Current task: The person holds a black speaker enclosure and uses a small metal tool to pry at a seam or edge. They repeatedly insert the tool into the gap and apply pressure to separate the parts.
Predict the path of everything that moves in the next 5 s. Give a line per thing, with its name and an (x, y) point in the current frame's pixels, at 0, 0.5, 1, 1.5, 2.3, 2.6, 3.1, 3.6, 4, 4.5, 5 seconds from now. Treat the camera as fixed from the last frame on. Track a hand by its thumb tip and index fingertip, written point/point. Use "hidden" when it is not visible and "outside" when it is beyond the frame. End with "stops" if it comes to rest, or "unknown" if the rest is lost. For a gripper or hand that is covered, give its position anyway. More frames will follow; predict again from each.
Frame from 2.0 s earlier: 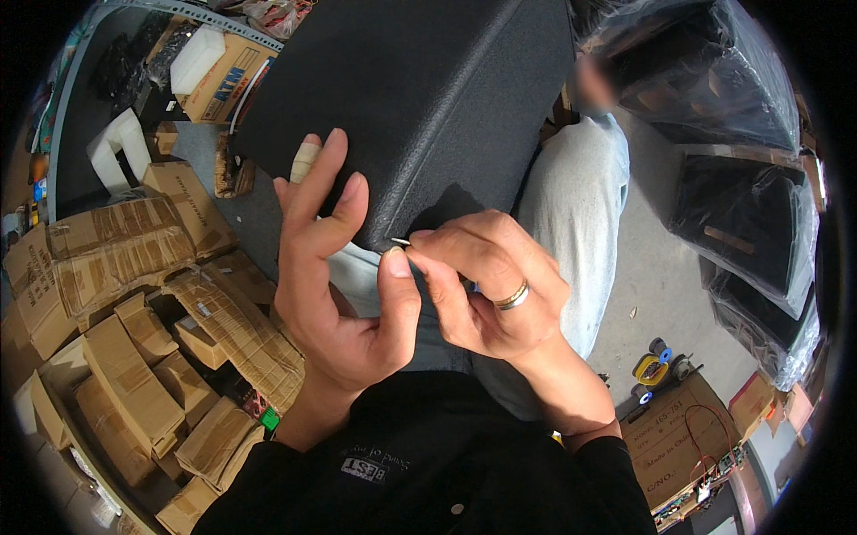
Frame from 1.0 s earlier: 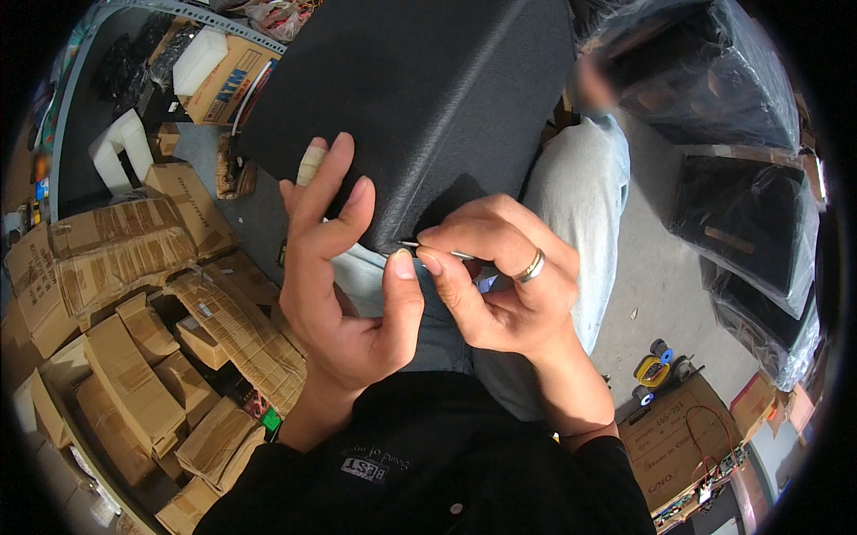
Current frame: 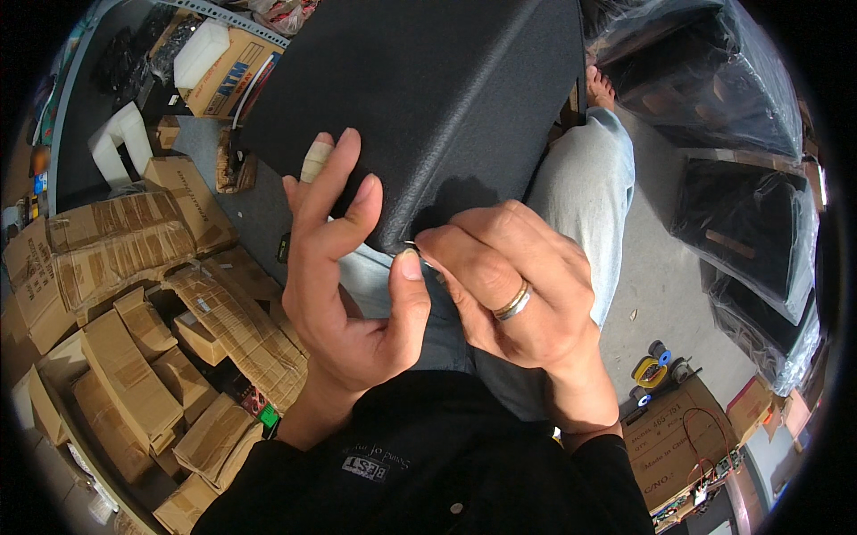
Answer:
black speaker enclosure: (427, 100) (428, 100) (430, 100) (422, 101) (411, 44) (392, 41) (373, 38) (379, 35) (380, 34) (379, 20) (375, 28)
perforated metal tweezers: (414, 243) (417, 243) (470, 248) (575, 289) (564, 115) (510, 136) (490, 145) (502, 140) (517, 144) (495, 85) (472, 88)
left hand: (403, 253)/(379, 185) (403, 252)/(377, 187) (406, 252)/(385, 189) (413, 233)/(371, 166) (346, 106)/(368, 41) (353, 130)/(337, 48) (348, 139)/(322, 67) (314, 132)/(325, 69) (302, 122)/(335, 42) (310, 128)/(339, 42) (302, 149)/(340, 46)
right hand: (444, 264)/(439, 239) (440, 248)/(435, 228) (444, 251)/(446, 238) (568, 229)/(548, 162) (535, 92)/(476, 53) (431, 123)/(431, 83) (408, 145)/(425, 107) (423, 132)/(430, 94) (431, 131)/(431, 101) (382, 102)/(409, 56) (376, 122)/(422, 72)

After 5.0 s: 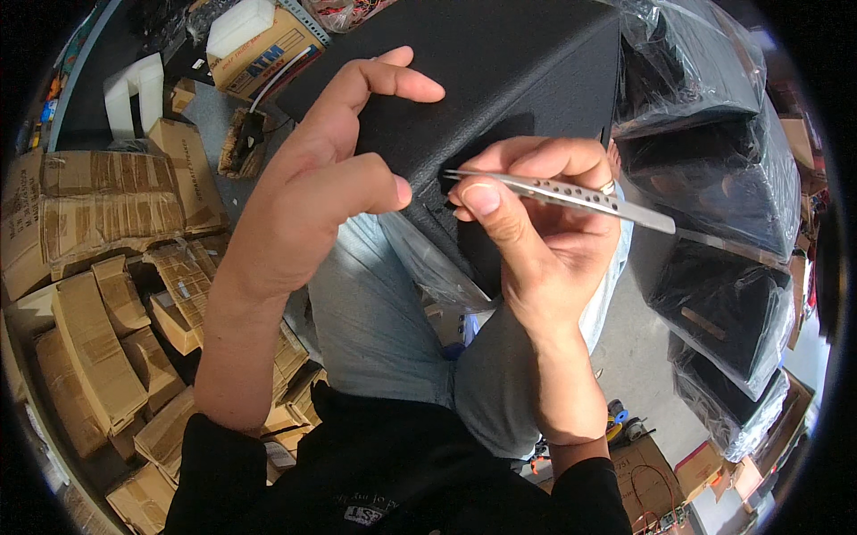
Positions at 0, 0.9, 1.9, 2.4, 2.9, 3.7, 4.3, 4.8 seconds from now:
perforated metal tweezers: (562, 194) (548, 214) (561, 210) (573, 211) (591, 215) (578, 231) (551, 241) (547, 240)
left hand: (388, 201)/(434, 88) (397, 210)/(434, 85) (411, 203)/(429, 118) (411, 215)/(425, 149) (411, 213)/(424, 146) (408, 208)/(419, 154) (410, 220)/(420, 157) (416, 222)/(421, 163)
right hand: (464, 193)/(520, 158) (453, 207)/(501, 190) (467, 197)/(515, 180) (486, 200)/(527, 182) (516, 192)/(549, 165) (492, 215)/(527, 191) (453, 236)/(488, 208) (449, 232)/(480, 208)

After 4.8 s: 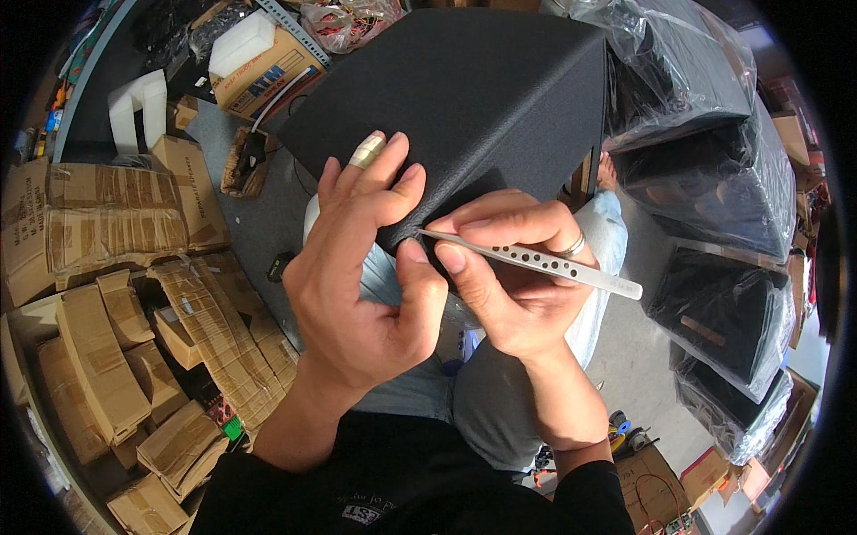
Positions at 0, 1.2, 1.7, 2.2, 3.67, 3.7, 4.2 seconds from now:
perforated metal tweezers: (533, 259) (536, 259) (536, 256) (538, 255) (554, 256) (553, 256) (554, 248)
left hand: (410, 245)/(414, 189) (413, 243)/(415, 184) (414, 246)/(419, 184) (415, 245)/(418, 185) (415, 256)/(426, 197) (412, 256)/(426, 193) (402, 249)/(408, 229)
right hand: (441, 254)/(470, 231) (439, 255)/(467, 228) (442, 255)/(469, 228) (441, 253)/(468, 226) (449, 254)/(479, 225) (450, 254)/(479, 226) (455, 261)/(494, 229)

